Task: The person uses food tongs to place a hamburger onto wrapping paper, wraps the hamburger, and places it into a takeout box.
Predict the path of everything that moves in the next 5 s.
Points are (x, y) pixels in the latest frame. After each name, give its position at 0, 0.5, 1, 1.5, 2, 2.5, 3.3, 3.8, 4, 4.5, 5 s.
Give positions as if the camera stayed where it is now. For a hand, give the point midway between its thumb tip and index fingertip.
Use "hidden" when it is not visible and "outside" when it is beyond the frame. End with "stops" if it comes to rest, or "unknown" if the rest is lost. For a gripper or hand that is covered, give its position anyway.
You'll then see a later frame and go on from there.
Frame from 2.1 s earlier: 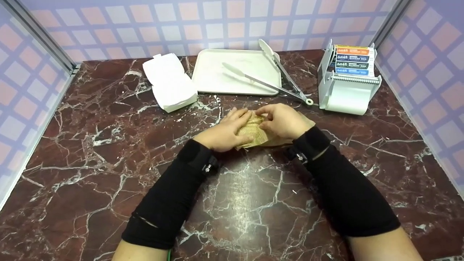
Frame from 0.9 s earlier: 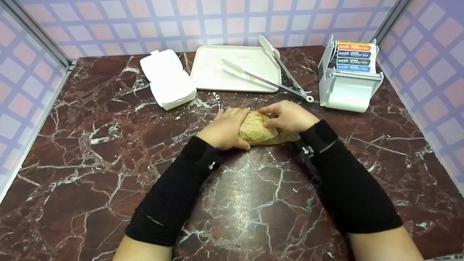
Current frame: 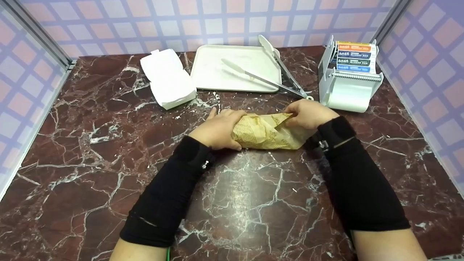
hamburger wrapped in brown paper: (252, 130) (249, 126) (245, 120) (246, 119) (245, 119) (242, 120) (238, 120) (239, 122) (237, 124) stops
left hand: (242, 128) (235, 125) (230, 121) (232, 120) (233, 119) (235, 119) (242, 122) (243, 116) (235, 106) (226, 117) (225, 119)
right hand: (281, 118) (280, 108) (278, 90) (268, 94) (262, 94) (248, 95) (238, 110) (238, 112) (239, 111) (240, 110) (241, 121)

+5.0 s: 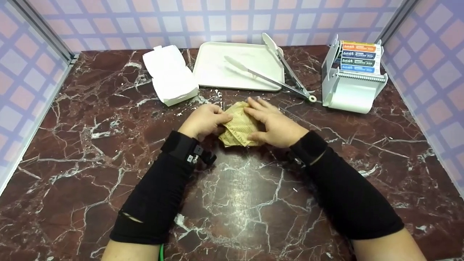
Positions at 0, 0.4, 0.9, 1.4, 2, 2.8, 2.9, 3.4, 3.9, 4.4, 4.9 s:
hamburger wrapped in brown paper: (240, 125) (240, 126) (240, 126) (244, 127) (240, 123) (240, 124) (241, 124) (242, 115) (238, 108) hidden hidden
left hand: (227, 117) (228, 117) (227, 117) (238, 116) (251, 144) (253, 146) (253, 146) (251, 133) (248, 123) unknown
right hand: (243, 119) (244, 122) (245, 122) (242, 123) (241, 121) (244, 125) (249, 124) (275, 102) (362, 81) (371, 89) (370, 89)

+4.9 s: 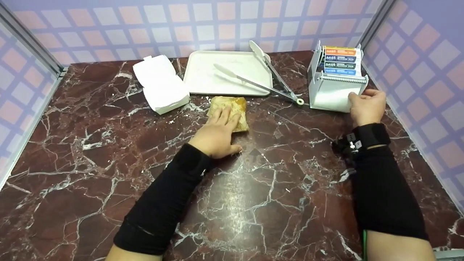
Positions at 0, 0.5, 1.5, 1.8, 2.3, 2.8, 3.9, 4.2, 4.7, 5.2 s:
right hand: (353, 90) (344, 91) (343, 95) (342, 95) (341, 97) (341, 99) (346, 81) (337, 79) stops

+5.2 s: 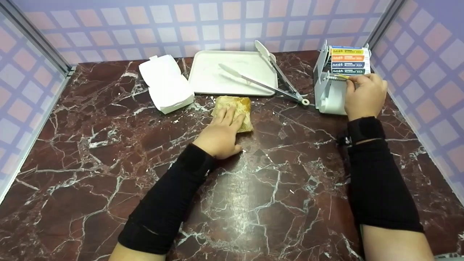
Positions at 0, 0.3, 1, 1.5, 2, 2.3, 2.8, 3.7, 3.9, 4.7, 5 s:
hamburger wrapped in brown paper: (233, 113) (233, 113) (233, 114) (234, 114) (248, 121) (247, 122) (243, 122) (242, 127) stops
yellow label sticker: (344, 78) (348, 78) (359, 70) (336, 67) (277, 86) (246, 97) (246, 99) (231, 109) (231, 108) (231, 114) (230, 114)
left hand: (241, 128) (241, 128) (241, 128) (242, 129) (255, 136) (257, 142) (255, 144) (251, 149) stops
right hand: (346, 77) (349, 76) (356, 72) (333, 69) (275, 90) (248, 99) (245, 97) (236, 109) (236, 110) (234, 115) (233, 116)

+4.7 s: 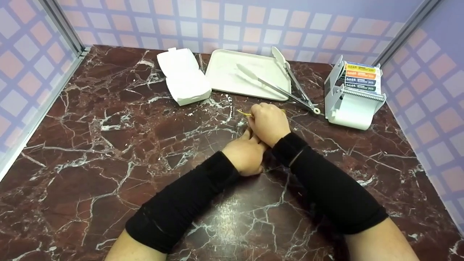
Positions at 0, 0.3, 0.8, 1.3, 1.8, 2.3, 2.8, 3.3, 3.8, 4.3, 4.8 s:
yellow label sticker: (246, 114) (245, 113) (251, 118) (250, 117) (257, 115) (261, 115) (258, 114) (258, 113) stops
left hand: (262, 151) (262, 151) (265, 149) (266, 146) (252, 117) (264, 121) (261, 126) (261, 121) (260, 116) (255, 113) (259, 115)
right hand: (250, 114) (249, 115) (264, 109) (263, 120) (260, 125) (260, 125) (260, 125) (259, 125) (260, 123) stops

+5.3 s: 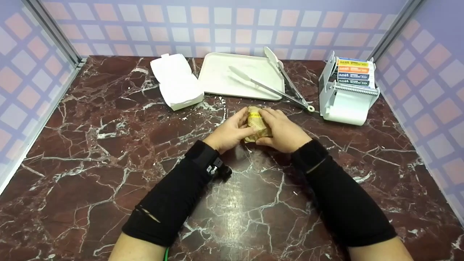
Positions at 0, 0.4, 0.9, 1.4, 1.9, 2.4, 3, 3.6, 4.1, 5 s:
hamburger wrapped in brown paper: (257, 125) (261, 125) (267, 125) (269, 124) (269, 124) (270, 124) (272, 124) (276, 122) stops
yellow label sticker: (254, 114) (260, 115) (265, 114) (267, 115) (267, 114) (268, 114) (270, 114) (274, 113) (277, 112) (278, 112)
white clamshell takeout box: (177, 82) (177, 82) (178, 82) (178, 85) (183, 92) (189, 105) (206, 115) (234, 122) (241, 116) (243, 116)
left hand: (249, 115) (233, 102) (178, 99) (175, 108) (177, 116) (191, 133) (211, 146) (224, 156) (226, 148) (227, 133)
right hand: (255, 122) (259, 123) (267, 122) stops

